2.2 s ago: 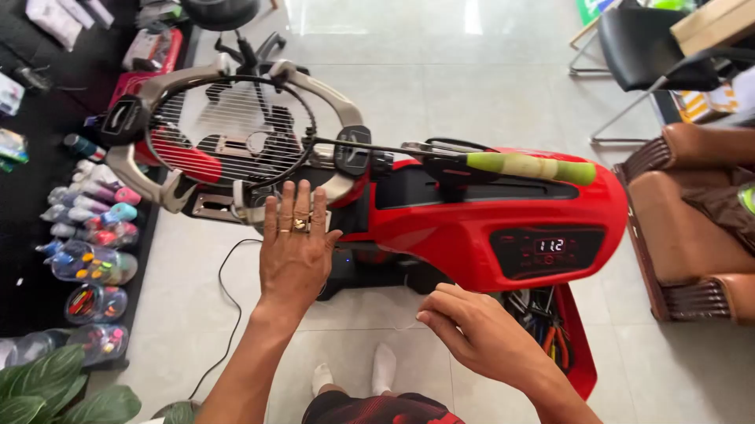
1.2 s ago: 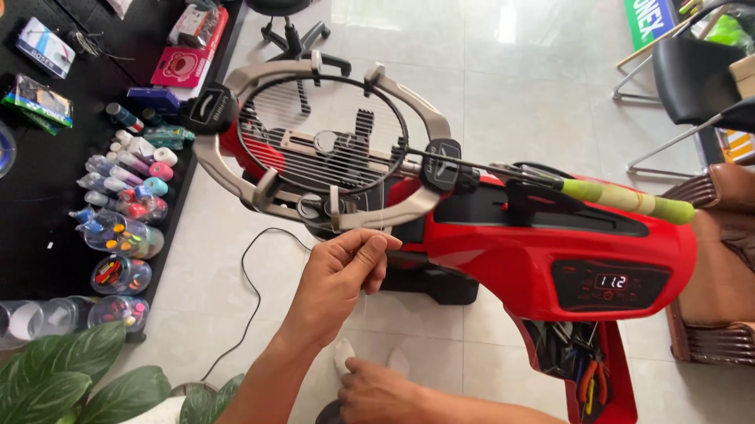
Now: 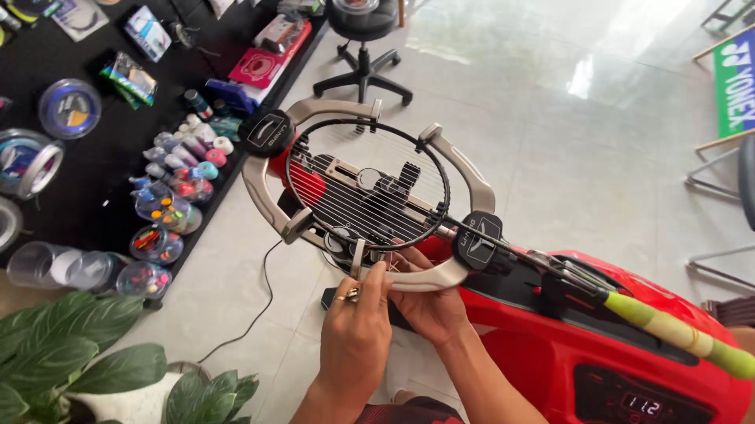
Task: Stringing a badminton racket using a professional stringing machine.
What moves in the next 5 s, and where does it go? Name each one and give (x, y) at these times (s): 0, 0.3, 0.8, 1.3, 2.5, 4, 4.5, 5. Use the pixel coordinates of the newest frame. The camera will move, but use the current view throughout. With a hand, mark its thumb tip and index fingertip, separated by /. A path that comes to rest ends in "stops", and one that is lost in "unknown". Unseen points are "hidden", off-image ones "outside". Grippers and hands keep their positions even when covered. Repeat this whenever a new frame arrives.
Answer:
black badminton racket with green grip: (377, 188) (377, 188) (377, 188) (377, 188) (388, 187) (382, 182) (357, 184) (357, 190)
silver and black racket mounting turntable: (370, 193) (370, 193) (370, 193) (370, 193) (383, 190) (377, 183) (350, 188) (351, 191)
thin white racket string: (388, 261) (393, 263) (387, 260) (390, 259) (389, 235) (378, 240) (340, 189) (378, 173)
left hand: (387, 284)/(382, 264) (400, 280)/(394, 267) (394, 267)/(389, 276) (395, 262)/(389, 275) (387, 270)/(390, 235) (378, 268)/(374, 248) (374, 276)/(370, 259) (376, 279)/(371, 263)
right hand: (431, 263)/(402, 246) (428, 269)/(394, 243) (417, 265)/(390, 243) (413, 267)/(390, 245) (411, 268)/(394, 249) (407, 280)/(387, 263) (359, 111)/(347, 144) (393, 84)/(407, 101)

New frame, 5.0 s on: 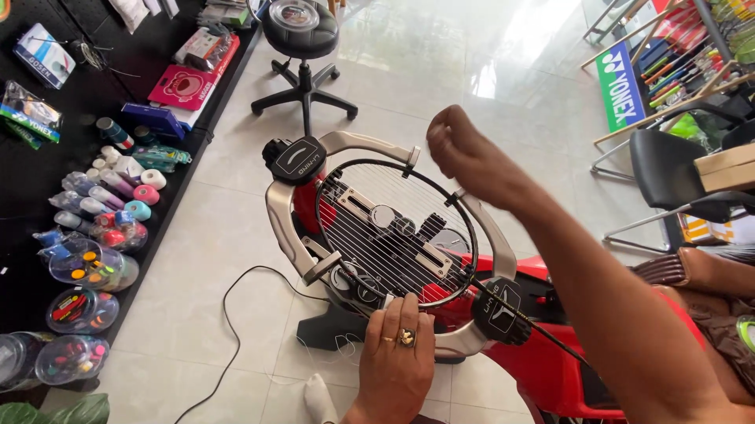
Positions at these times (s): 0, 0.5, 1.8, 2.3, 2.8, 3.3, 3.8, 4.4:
silver and black racket mounting turntable: (392, 241) (381, 246) (378, 252) (384, 250) (384, 255) (406, 247) (409, 246) (413, 241)
thin white racket string: (413, 218) (395, 243) (385, 267) (410, 273) (404, 286) (423, 331) (416, 304) (417, 293)
left hand: (429, 327)/(421, 312) (426, 334)/(421, 317) (418, 324)/(406, 324) (400, 321)/(390, 318) (415, 322)/(402, 324) (430, 324)/(421, 323) (431, 325)/(425, 308) (430, 329)/(428, 294)
right hand: (431, 132)/(430, 143) (389, 179)/(392, 184) (362, 246)/(390, 212) (388, 239)/(411, 200) (382, 254)/(405, 205) (441, 371)/(428, 371) (454, 309)/(426, 306) (460, 306)/(420, 301)

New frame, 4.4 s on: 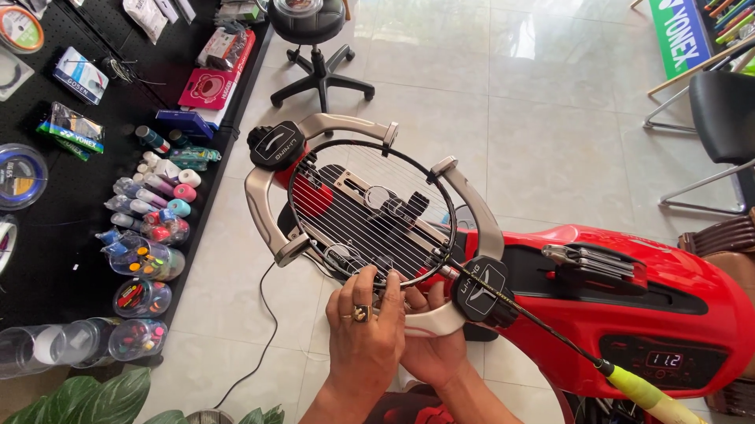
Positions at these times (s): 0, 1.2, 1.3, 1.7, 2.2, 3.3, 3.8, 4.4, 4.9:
black badminton racket with green grip: (382, 220) (385, 226) (386, 222) (389, 223) (389, 222) (386, 227) (390, 234) (387, 230) (385, 226)
silver and black racket mounting turntable: (375, 220) (378, 224) (379, 221) (382, 223) (384, 223) (376, 227) (378, 236) (376, 228) (377, 225)
thin white racket string: (389, 271) (400, 278) (398, 278) (401, 277) (406, 267) (407, 258) (410, 257) (413, 256) (412, 251)
left hand: (398, 306)/(392, 272) (412, 307)/(398, 275) (410, 304)/(394, 272) (395, 307)/(397, 270) (406, 302)/(408, 266) (405, 309)/(403, 263) (417, 291)/(409, 260) (412, 295)/(409, 255) (411, 295)/(409, 253)
right hand: (441, 282)/(397, 279) (449, 284)/(401, 272) (447, 285)/(403, 272) (440, 288)/(408, 269) (441, 292)/(410, 274) (439, 295)/(410, 272) (419, 305)/(418, 283) (438, 319)/(417, 297) (443, 302)/(430, 256)

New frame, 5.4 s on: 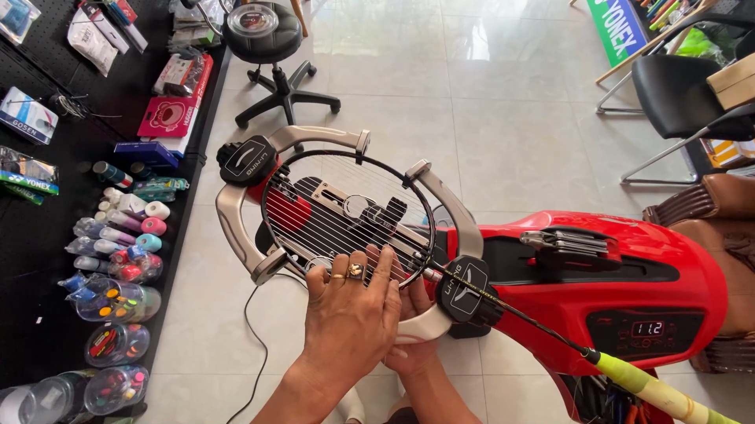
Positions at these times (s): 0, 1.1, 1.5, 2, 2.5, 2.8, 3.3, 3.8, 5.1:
silver and black racket mounting turntable: (350, 230) (354, 236) (352, 234) (352, 237) (358, 237) (364, 239) (361, 237) (349, 238) (355, 245)
thin white racket string: (387, 247) (386, 272) (394, 256) (398, 251) (405, 245) (409, 243) (413, 240) (406, 246) (418, 255)
left hand: (394, 288)/(386, 248) (404, 290)/(400, 250) (402, 288)/(401, 243) (410, 286)/(408, 242) (411, 289)/(412, 241) (408, 292)/(415, 241) (406, 295)/(414, 239) (410, 303)/(405, 243) (419, 296)/(417, 252)
right hand: (419, 278)/(383, 251) (414, 296)/(391, 259) (416, 299)/(396, 266) (407, 299)/(387, 266) (416, 294)/(391, 251) (427, 292)/(397, 244) (437, 294)/(395, 243) (527, 409)/(505, 387) (484, 224)/(421, 240)

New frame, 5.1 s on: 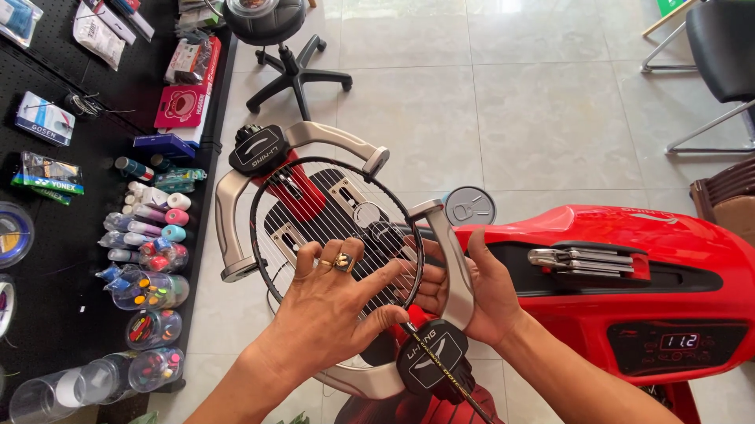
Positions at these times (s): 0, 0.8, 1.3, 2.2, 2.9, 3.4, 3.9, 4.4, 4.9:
thin white racket string: (407, 265) (409, 254) (407, 252) (407, 245) (405, 245) (409, 245) (404, 244) (405, 245) (401, 233)
left hand: (404, 314)/(403, 265) (412, 325)/(406, 254) (422, 311)/(407, 252) (428, 320)/(404, 247) (428, 315)/(401, 247) (426, 313)/(405, 247) (431, 317)/(398, 245) (425, 315)/(401, 247) (382, 252)/(397, 226)
right hand: (481, 227)/(413, 245) (473, 230)/(419, 237) stops

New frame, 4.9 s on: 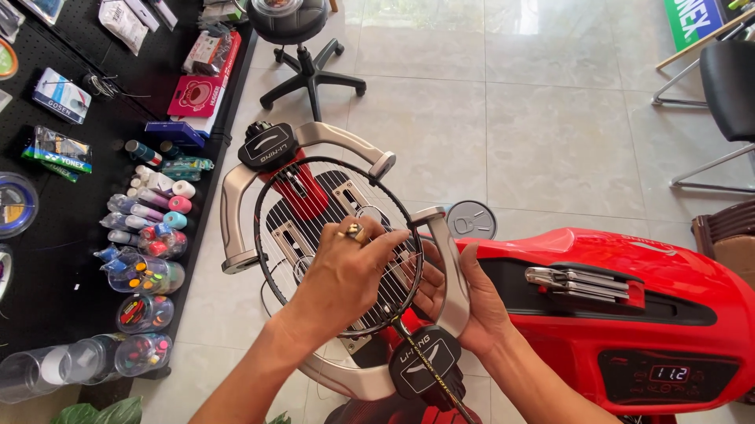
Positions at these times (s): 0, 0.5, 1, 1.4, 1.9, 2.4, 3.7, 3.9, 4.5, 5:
thin white racket string: (406, 239) (415, 251) (401, 250) (404, 253) (404, 260) (408, 261) (429, 250) (420, 252) (413, 241) (403, 252)
left hand: (385, 256)/(403, 232) (412, 254)/(407, 250) (396, 251)/(392, 247) (382, 266)/(399, 249) (386, 280)/(401, 258) (394, 284)/(405, 257) (417, 252)/(431, 243) (425, 241)/(428, 241) (412, 232)/(419, 230) (399, 248)/(405, 241)
right hand: (474, 243)/(422, 244) (471, 241)/(420, 252) (472, 242)/(421, 250) (470, 244)/(421, 251) (469, 244)/(419, 249) (480, 248)/(418, 240) (471, 247)/(421, 254) (469, 253)/(427, 253) (458, 320)/(450, 289) (450, 311)/(458, 274)

